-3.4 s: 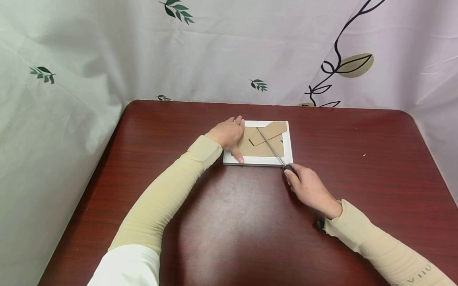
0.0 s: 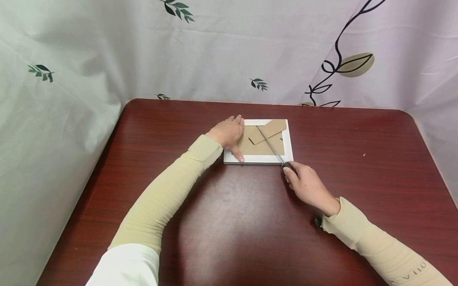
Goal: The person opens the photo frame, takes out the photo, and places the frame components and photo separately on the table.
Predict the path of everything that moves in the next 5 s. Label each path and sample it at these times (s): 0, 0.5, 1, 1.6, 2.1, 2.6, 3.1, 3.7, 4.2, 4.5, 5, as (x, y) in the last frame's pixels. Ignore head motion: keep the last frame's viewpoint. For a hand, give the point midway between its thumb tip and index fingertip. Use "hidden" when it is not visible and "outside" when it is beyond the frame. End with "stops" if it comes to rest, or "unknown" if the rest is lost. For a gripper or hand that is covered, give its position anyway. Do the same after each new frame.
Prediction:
screwdriver with black and yellow handle: (281, 160) (285, 153) (283, 149) (285, 153) (286, 159) stops
right hand: (284, 174) (286, 167) (285, 163) (286, 167) (287, 173) stops

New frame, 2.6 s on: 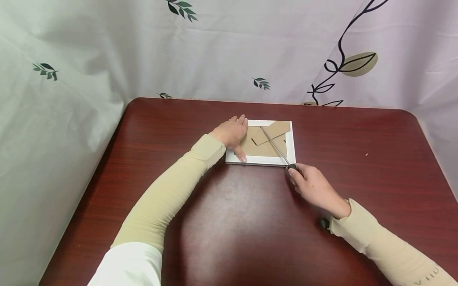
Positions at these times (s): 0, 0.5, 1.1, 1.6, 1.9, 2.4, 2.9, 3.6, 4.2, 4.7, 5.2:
right hand: (289, 175) (288, 176) (288, 176) (288, 175) (288, 175) (288, 174) (284, 169) (288, 169) (284, 171) (283, 171) (287, 164)

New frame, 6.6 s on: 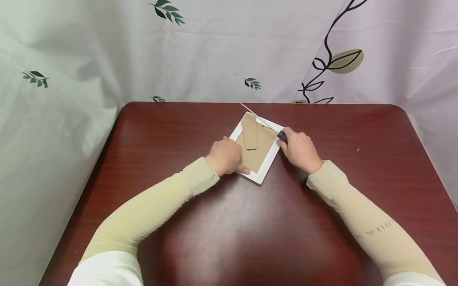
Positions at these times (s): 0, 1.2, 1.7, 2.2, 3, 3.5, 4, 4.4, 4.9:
screwdriver with black and yellow handle: (274, 130) (268, 123) (273, 121) (290, 142) (282, 158) stops
left hand: (237, 167) (252, 171) (246, 171) (239, 143) (242, 140) unknown
right hand: (279, 138) (272, 130) (277, 132) (289, 155) (283, 173) stops

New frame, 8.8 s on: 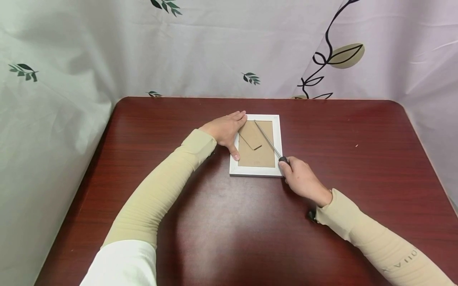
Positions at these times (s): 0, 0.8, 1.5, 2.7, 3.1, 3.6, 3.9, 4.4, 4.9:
screwdriver with black and yellow handle: (280, 156) (280, 155) (279, 155) (286, 154) (312, 151) (345, 155) (364, 156) (369, 159) (368, 159)
right hand: (282, 167) (281, 166) (281, 166) (287, 163) (313, 158) (349, 163) (368, 166) (375, 169) (372, 170)

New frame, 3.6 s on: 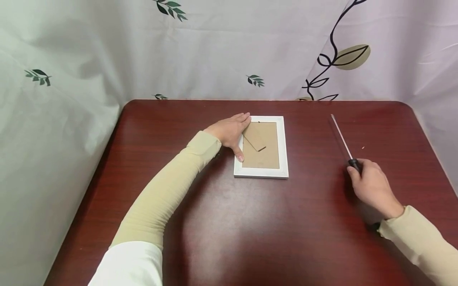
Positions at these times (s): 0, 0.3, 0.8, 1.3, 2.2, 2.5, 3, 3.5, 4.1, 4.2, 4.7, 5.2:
screwdriver with black and yellow handle: (351, 156) (370, 158) (376, 160) stops
right hand: (355, 164) (375, 168) (382, 171) (379, 172) (347, 164) (288, 175) (277, 179) (286, 172) (289, 158) (289, 156) (290, 150) (291, 144)

